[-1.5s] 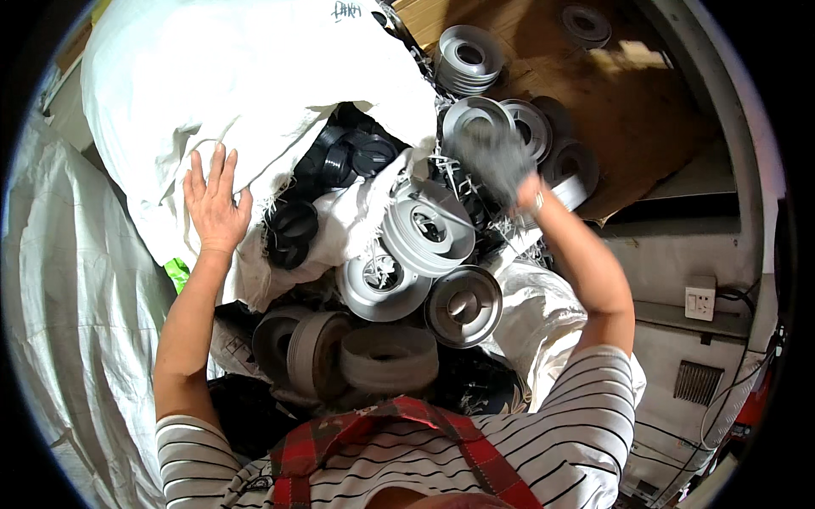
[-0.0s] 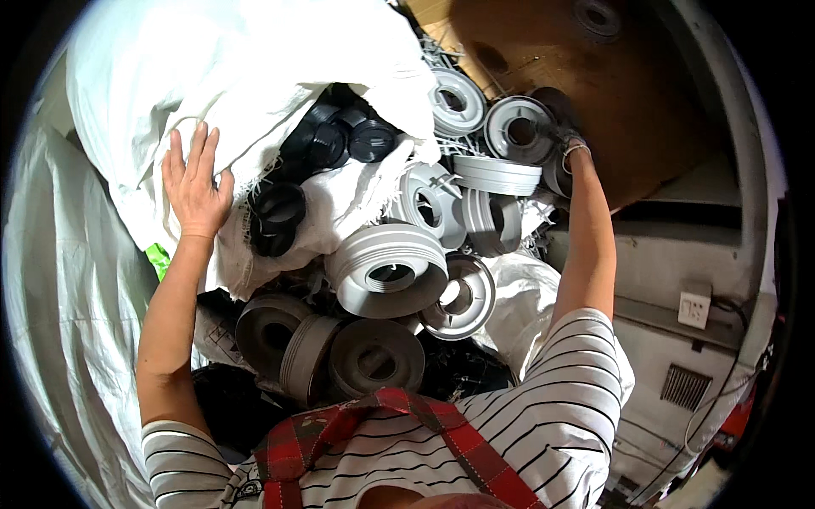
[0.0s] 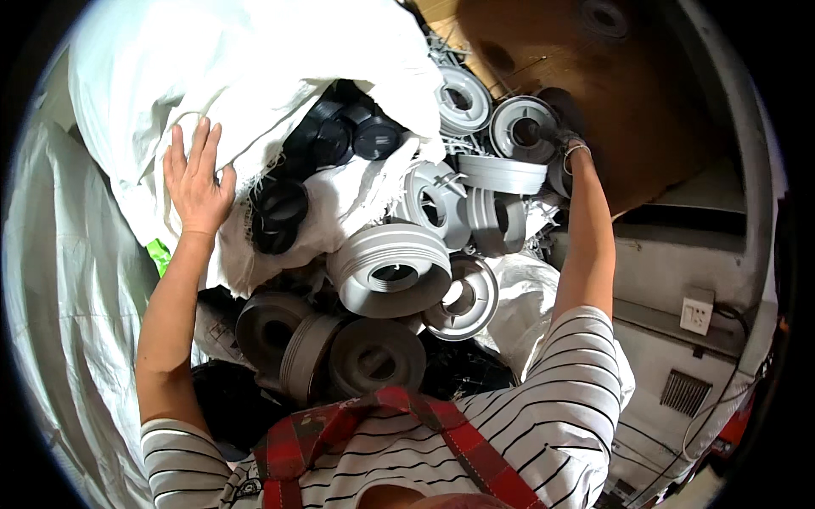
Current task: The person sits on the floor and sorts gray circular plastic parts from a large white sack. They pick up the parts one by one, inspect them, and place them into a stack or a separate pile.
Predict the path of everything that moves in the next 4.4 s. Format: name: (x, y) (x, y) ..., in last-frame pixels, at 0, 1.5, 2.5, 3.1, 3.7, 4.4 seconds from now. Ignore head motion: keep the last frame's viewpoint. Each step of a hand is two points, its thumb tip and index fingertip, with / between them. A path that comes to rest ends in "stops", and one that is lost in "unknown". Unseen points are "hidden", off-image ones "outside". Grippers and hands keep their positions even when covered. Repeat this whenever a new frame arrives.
gray plastic lid: (377, 359) (207, 332) (193, 335) (190, 351) (243, 379) (255, 357)
gray plastic lid: (391, 270) (391, 270) (465, 239) (387, 280) stops
black threaded cap: hidden (361, 349) (361, 349) (339, 344) (260, 335) hidden
left hand: (222, 164)/(220, 122) (209, 322)/(216, 292) (208, 334)/(203, 302) (212, 352)/(209, 318) (220, 376)/(237, 343) (256, 400)/(248, 357)
right hand: (551, 125)/(557, 123) (380, 382)/(388, 364) (396, 328)/(410, 312) (335, 369)/(348, 319) (268, 371)/(256, 311) (270, 353)/(255, 329)

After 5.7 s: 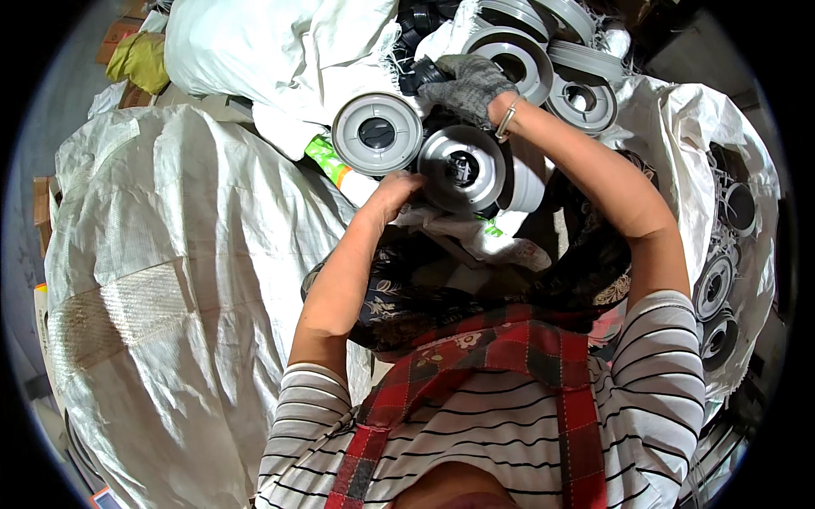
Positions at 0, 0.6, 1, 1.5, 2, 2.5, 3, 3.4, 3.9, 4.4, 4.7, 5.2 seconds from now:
gray plastic lid: (461, 168) (426, 123) (434, 130) (429, 129) (426, 120) (456, 124) (437, 133) (413, 166) hidden hidden hidden hidden
gray plastic lid: (522, 173) (522, 173) (522, 173) (522, 173) (522, 173) (522, 173) (522, 173) (536, 168) (434, 144) (423, 137) (415, 137) (448, 131)
gray plastic lid: (507, 67) (507, 67) (507, 67) (507, 67) (507, 67) (507, 67) (507, 67) (507, 67) (507, 67) (507, 67) (535, 61) (537, 70)
black threaded cap: (420, 78) (431, 120) (442, 130) (442, 124) (450, 122) (435, 141) (423, 158) (414, 170) hidden hidden hidden hidden
black threaded cap: hidden hidden hidden hidden hidden hidden hidden hidden hidden hidden (488, 99) (457, 128)
left hand: (426, 178)/(429, 182) (397, 126)/(410, 119) (406, 128)/(423, 131) (415, 135)/(422, 124) (453, 165)/(423, 132) (420, 175)/(425, 123) (442, 189)/(425, 133) (422, 207)/(424, 170) (425, 145)/(434, 142) (418, 145)/(424, 140) (417, 141)/(419, 137) (426, 131)/(437, 134)
right hand: (428, 90)/(439, 70) (445, 144)/(437, 123) (445, 147)/(434, 112) (434, 151)/(439, 109) (433, 121)/(431, 121) (455, 108)/(441, 110) (450, 143)/(434, 131) (513, 142)/(503, 132) (473, 94)/(475, 88) (478, 137)/(479, 135) (506, 88)/(506, 79) (456, 139)/(469, 117)

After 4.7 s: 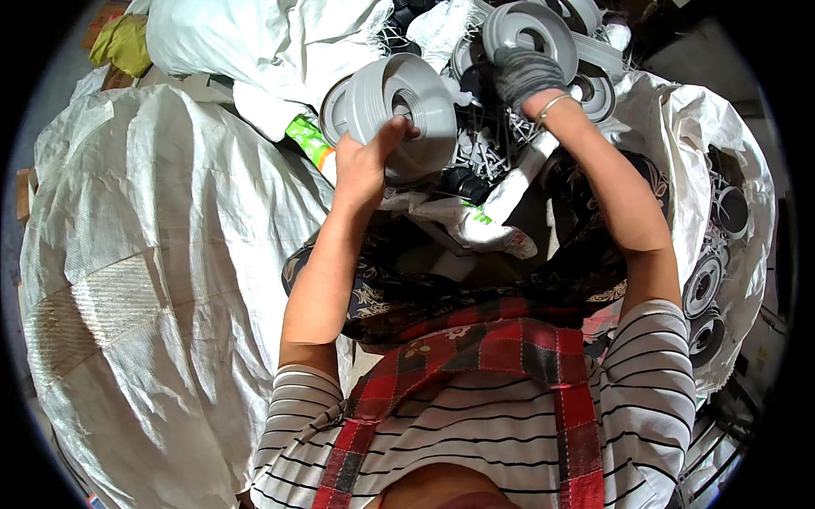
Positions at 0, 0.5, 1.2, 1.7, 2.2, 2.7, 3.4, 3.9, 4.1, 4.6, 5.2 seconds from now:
gray plastic lid: (401, 118) (434, 114) (434, 132) (427, 139) (463, 131) (463, 191) stops
gray plastic lid: (530, 46) (532, 55) (532, 55) (532, 55) (525, 54) (444, 82) (365, 94) (409, 105) (413, 111) (415, 124) (415, 102)
black threaded cap: (478, 83) (444, 111) (437, 134) (435, 141) (449, 164) (463, 186) stops
black threaded cap: hidden hidden hidden hidden hidden hidden (411, 63) (421, 105) (423, 114) (421, 131) (437, 105)
left hand: (402, 123)/(404, 120) (412, 113)/(422, 116) (411, 113)/(422, 117) (407, 124)/(417, 127) (463, 191)/(447, 130) (429, 111)/(426, 92) (353, 90)/(368, 90) (386, 102)/(399, 117) (392, 102)/(406, 113) (386, 113)/(407, 121) (435, 146)/(417, 133)
right hand: (497, 72)/(497, 63) (443, 122)/(457, 100) (447, 163)/(428, 142) (446, 172)/(428, 146) (505, 42)/(514, 19) (478, 49)/(483, 39) (422, 80)/(423, 63) (426, 131)/(414, 99) (425, 139)/(428, 123) (431, 160)/(415, 137) (430, 107)/(435, 103)

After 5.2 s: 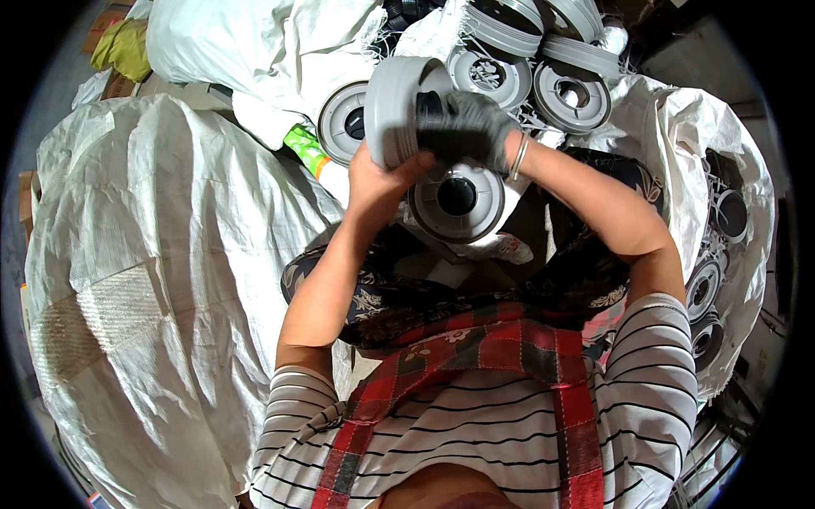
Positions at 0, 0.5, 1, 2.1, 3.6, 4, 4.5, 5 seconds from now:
gray plastic lid: (407, 112) (466, 172) stops
gray plastic lid: (489, 75) (482, 71) (345, 92) (396, 97) (446, 81) (438, 82) (423, 116) (445, 115)
gray plastic lid: (504, 24) (504, 24) (504, 24) (504, 24) (504, 24) (504, 24) (505, 29) (363, 32)
black threaded cap: (430, 115) (466, 170) stops
black threaded cap: hidden hidden hidden (410, 97) (421, 78) (420, 94) (420, 112) (429, 88)
left hand: (426, 157)/(409, 143) (449, 178)/(436, 148) (361, 91)/(366, 88) (379, 103)/(393, 107) (420, 149)/(414, 105) (427, 145)/(409, 98) (432, 138)/(421, 111) (333, 67)/(358, 54)
right hand: (421, 118)/(427, 113) (486, 107)/(483, 100) (404, 22)/(412, 22) (414, 121)/(401, 69) (446, 60)/(429, 68) (440, 82)/(427, 74) (513, 2)/outside outside

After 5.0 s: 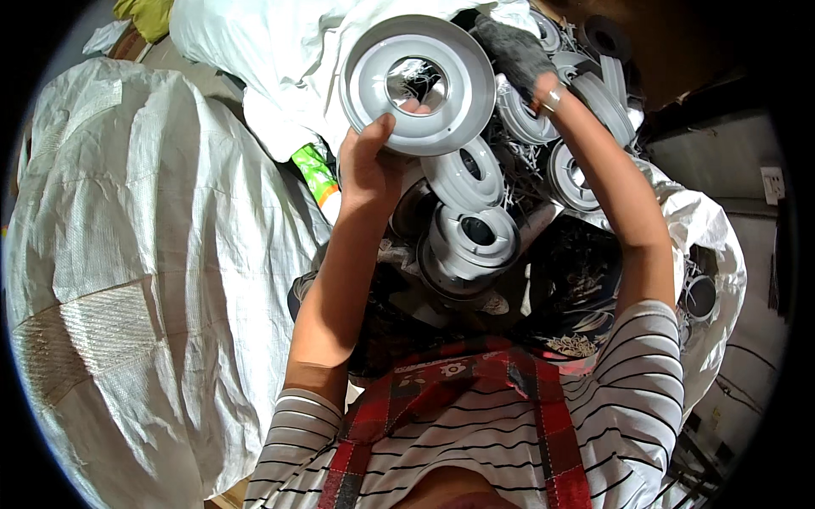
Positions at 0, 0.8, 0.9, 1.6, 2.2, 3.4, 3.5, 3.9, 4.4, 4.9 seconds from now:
gray plastic lid: (418, 84) (430, 106) (438, 107) (442, 129) (441, 145) (448, 128) (441, 125) (486, 173) (499, 192) (499, 192)
gray plastic lid: (525, 109) (525, 109) (525, 109) (525, 109) (525, 109) (525, 109) (525, 109) (530, 101) (389, 103) (379, 77)
black threaded cap: (471, 24) (461, 108) (462, 118) (468, 134) (469, 154) (486, 137) (490, 145) (509, 181) hidden hidden
left hand: (385, 119)/(407, 106) (422, 121)/(434, 103) (431, 123)/(445, 104) (449, 163)/(452, 159) (449, 168)/(451, 166) (484, 194)/(460, 163) (482, 207)/(456, 160) (502, 233)/(508, 194) (402, 101)/(402, 94) (436, 118)/(391, 83)
right hand: (477, 49)/(469, 27) (485, 95)/(473, 72) (485, 107)/(473, 83) (460, 154)/(479, 114) (465, 179)/(461, 113) (485, 143)/(487, 155) (500, 121)/(485, 144) (513, 124)/(523, 117) (440, 105)/(437, 78) (450, 71)/(456, 66)

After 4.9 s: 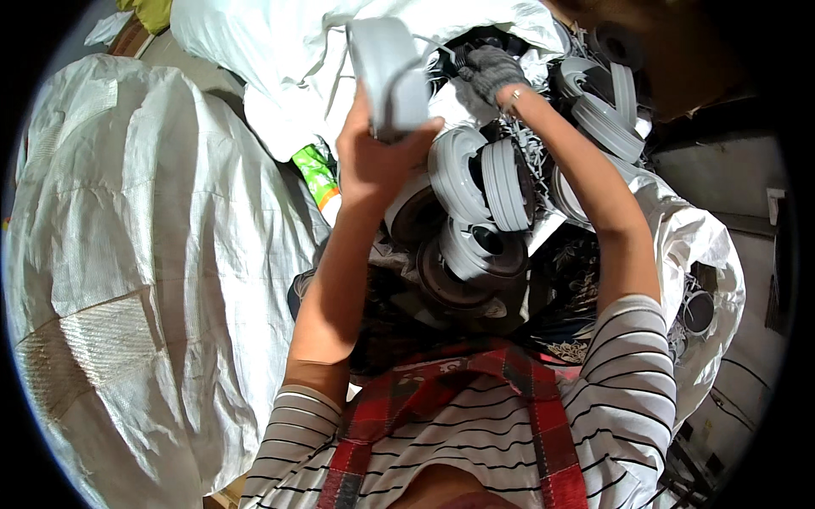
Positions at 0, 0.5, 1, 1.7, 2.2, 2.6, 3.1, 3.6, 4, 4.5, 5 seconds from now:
gray plastic lid: (388, 79) (479, 138) (478, 153) (465, 160) (473, 175) (475, 144) (461, 145) (465, 129) (399, 115) (397, 114) hidden
gray plastic lid: hidden hidden hidden (604, 78) (604, 78) (604, 78) (604, 78) (604, 78) (579, 57) (541, 70) (421, 80)
black threaded cap: (458, 59) (487, 126) (487, 148) (478, 155) (483, 175) (505, 140) (475, 140) (428, 122) (394, 110) (392, 109) hidden
left hand: (447, 125)/(401, 84) (451, 147)/(466, 128) (466, 164)/(459, 162) (455, 178)/(449, 179) (452, 176)/(457, 178) (487, 203)/(473, 163) (477, 199)/(458, 149) (478, 206)/(444, 134) (440, 153)/(416, 111) (431, 110)/(426, 92) (381, 112)/(390, 102)
right hand: (461, 71)/(468, 65) (475, 150)/(486, 82) (476, 176)/(474, 109) (463, 182)/(467, 120) (479, 195)/(470, 153) (479, 165)/(496, 112) (473, 166)/(478, 149) (490, 119)/(476, 143) (549, 64)/(563, 53) (583, 60)/(577, 39) (471, 55)/(494, 29)

